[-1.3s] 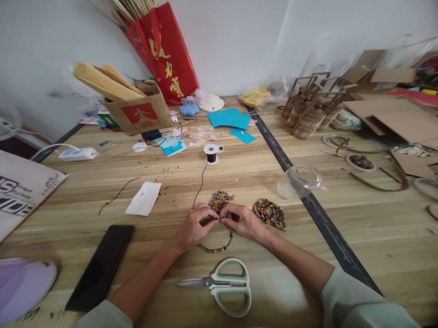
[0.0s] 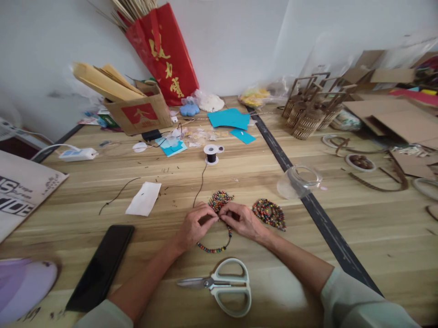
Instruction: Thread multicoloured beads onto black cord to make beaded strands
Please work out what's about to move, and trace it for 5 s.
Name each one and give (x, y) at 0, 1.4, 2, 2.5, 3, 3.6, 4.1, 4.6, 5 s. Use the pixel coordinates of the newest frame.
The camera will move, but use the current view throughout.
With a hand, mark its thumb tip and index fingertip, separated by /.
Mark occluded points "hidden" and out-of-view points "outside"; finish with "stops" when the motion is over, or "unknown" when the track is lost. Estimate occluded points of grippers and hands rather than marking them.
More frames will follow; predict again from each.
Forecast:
multicoloured bead strand on black cord: (215, 251) (212, 252) (207, 255) (206, 256) (206, 253) (206, 252) (210, 252) (210, 253) (205, 249)
left hand: (218, 217)/(217, 221) (216, 218)/(217, 221) (217, 226)/(222, 226) (211, 220)/(214, 223) (195, 208)/(190, 213) (187, 219)/(189, 222) (203, 212)/(200, 215) (204, 214)/(200, 217) (198, 208)/(199, 210)
right hand: (222, 218)/(220, 219) (220, 219)/(221, 221) (220, 228)/(223, 227) (220, 225)/(222, 225) (217, 228)/(220, 229) (218, 226)/(221, 229) (219, 228)/(219, 233) (206, 222)/(204, 221) (199, 216)/(202, 218)

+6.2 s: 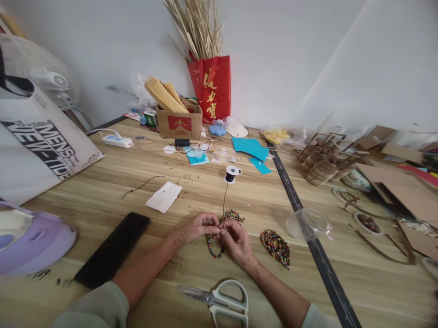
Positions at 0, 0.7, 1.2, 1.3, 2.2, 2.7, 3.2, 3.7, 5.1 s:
multicoloured bead strand on black cord: (216, 255) (213, 251) (214, 249) (214, 248) (214, 246) (214, 246) (215, 245) (216, 239) (213, 242)
right hand: (222, 230)/(221, 234) (227, 222)/(226, 224) (225, 223)/(222, 221) (223, 224)/(221, 221) (218, 225)/(218, 223) (217, 228)/(219, 226) (221, 225)/(221, 228) (227, 218)/(227, 221) (220, 225)/(220, 229)

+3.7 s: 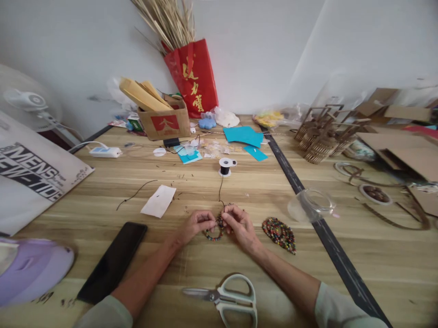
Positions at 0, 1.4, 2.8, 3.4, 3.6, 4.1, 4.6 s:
right hand: (222, 214)/(224, 217) (214, 223)/(217, 226) (216, 220)/(216, 223) (214, 224)/(216, 223) (213, 224)/(217, 226) (216, 219)/(219, 224) (219, 217)/(221, 219)

